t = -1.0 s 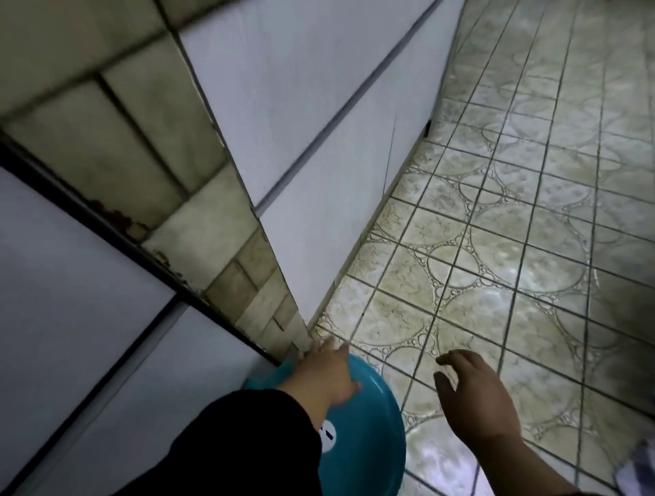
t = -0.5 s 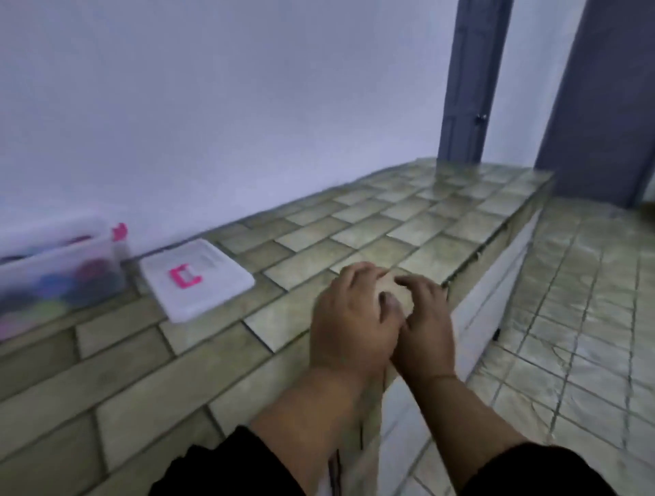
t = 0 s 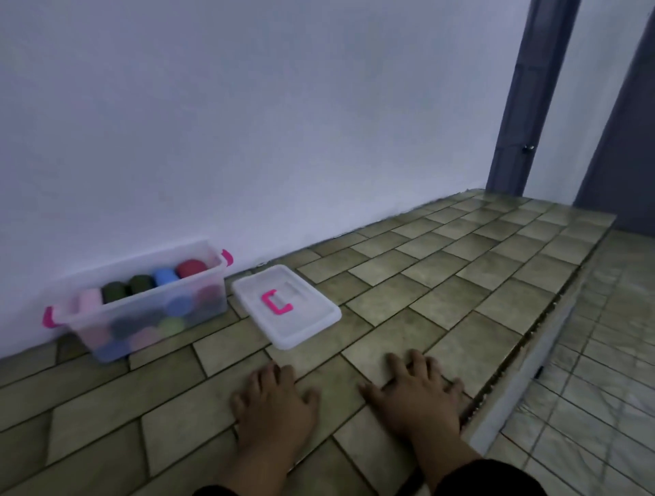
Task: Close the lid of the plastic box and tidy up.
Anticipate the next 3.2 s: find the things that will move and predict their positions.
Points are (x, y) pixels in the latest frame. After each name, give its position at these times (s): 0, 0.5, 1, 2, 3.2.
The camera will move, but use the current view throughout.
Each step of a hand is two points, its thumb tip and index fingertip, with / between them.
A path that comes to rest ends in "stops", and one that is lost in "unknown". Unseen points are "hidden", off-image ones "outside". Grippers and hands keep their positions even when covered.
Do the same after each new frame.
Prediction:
clear plastic lid with pink handle: (286, 304) (286, 304) (286, 304) (159, 278) (160, 283)
left hand: (315, 390)/(293, 371) (309, 376)/(280, 352) (302, 322)/(267, 317) (74, 267)/(41, 279) (102, 275)/(60, 272)
right hand: (362, 376)/(389, 351) (354, 356)/(387, 340) (298, 314)/(340, 307) (195, 240)/(209, 231) (173, 254)/(187, 245)

